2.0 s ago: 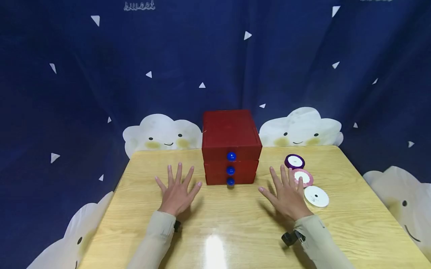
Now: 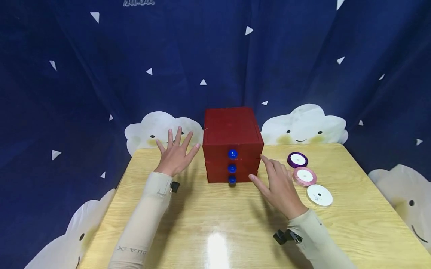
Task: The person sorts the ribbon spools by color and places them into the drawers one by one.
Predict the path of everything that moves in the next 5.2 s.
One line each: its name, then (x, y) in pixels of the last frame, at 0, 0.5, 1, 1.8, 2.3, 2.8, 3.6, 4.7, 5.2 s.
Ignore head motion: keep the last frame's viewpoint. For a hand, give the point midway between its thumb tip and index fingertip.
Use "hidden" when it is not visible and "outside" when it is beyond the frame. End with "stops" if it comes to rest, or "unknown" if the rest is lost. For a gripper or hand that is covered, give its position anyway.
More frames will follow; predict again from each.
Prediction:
red top drawer with blue knob: (233, 152) (233, 152) (233, 152) (233, 152) (233, 152) (233, 152) (233, 153) (234, 160) (234, 162)
left hand: (197, 139) (205, 129) (215, 128) (220, 128) (220, 131) (217, 132) stops
right hand: (258, 167) (248, 163) (240, 161) (230, 159) (232, 157) (232, 157) (231, 158) (232, 164) (233, 166)

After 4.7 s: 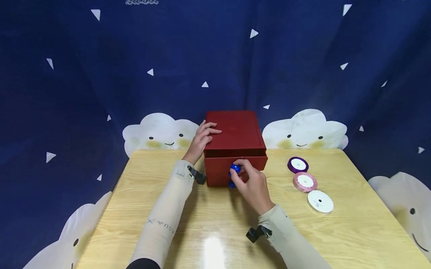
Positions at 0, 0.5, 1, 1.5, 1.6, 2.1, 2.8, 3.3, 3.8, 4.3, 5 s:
red top drawer with blue knob: (236, 164) (236, 166) (237, 169) (237, 172) (238, 172) (238, 174) (239, 177) (238, 179) (239, 181) (240, 183) (239, 187)
right hand: (234, 169) (235, 171) (235, 174) (236, 178) (236, 179) (237, 182) (239, 186) (239, 188) (239, 191) (241, 194) (241, 200)

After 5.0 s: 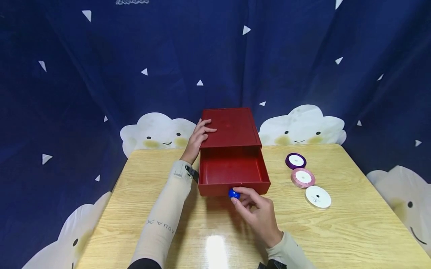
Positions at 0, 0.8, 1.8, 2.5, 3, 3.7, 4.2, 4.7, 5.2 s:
right hand: (236, 197) (236, 202) (235, 208) (236, 207) (237, 208) (242, 209) (241, 208) (240, 205) (245, 205)

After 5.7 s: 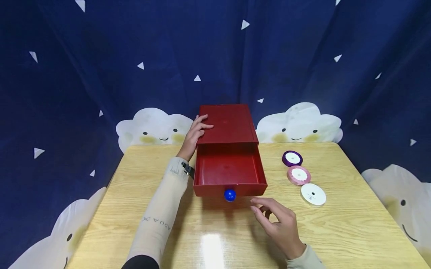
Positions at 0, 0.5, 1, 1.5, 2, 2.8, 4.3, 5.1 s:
right hand: (254, 206) (272, 203) (285, 197) (296, 193) (308, 193) (310, 196) (312, 195) (310, 188)

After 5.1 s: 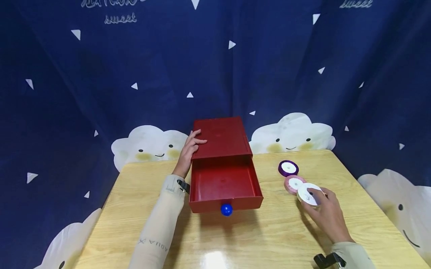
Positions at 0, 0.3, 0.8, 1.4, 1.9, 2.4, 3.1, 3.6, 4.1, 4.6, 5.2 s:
white ribbon spool: (310, 194) (306, 192) (297, 180) (285, 171) (278, 166) (268, 163) (250, 162) (231, 166) (219, 171) (215, 179) (216, 183)
right hand: (306, 196) (303, 195) (295, 184) (285, 177) (279, 171) (270, 168) (255, 166) (235, 174) (225, 178) (222, 185) (223, 189)

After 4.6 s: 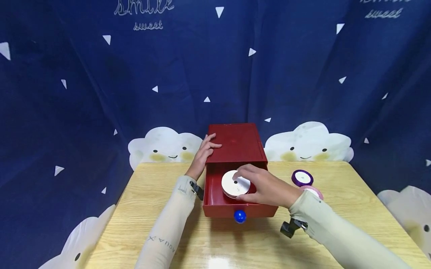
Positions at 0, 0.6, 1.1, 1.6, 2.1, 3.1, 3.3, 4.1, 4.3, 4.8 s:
red top drawer with blue knob: (240, 206) (240, 206) (240, 206) (240, 206) (240, 206) (239, 205) (240, 204) (239, 195) (239, 193) (239, 185)
right hand: (237, 190) (237, 194) (239, 191) (247, 181) (246, 209) (238, 221) (238, 220) (237, 207) (237, 203) (238, 193)

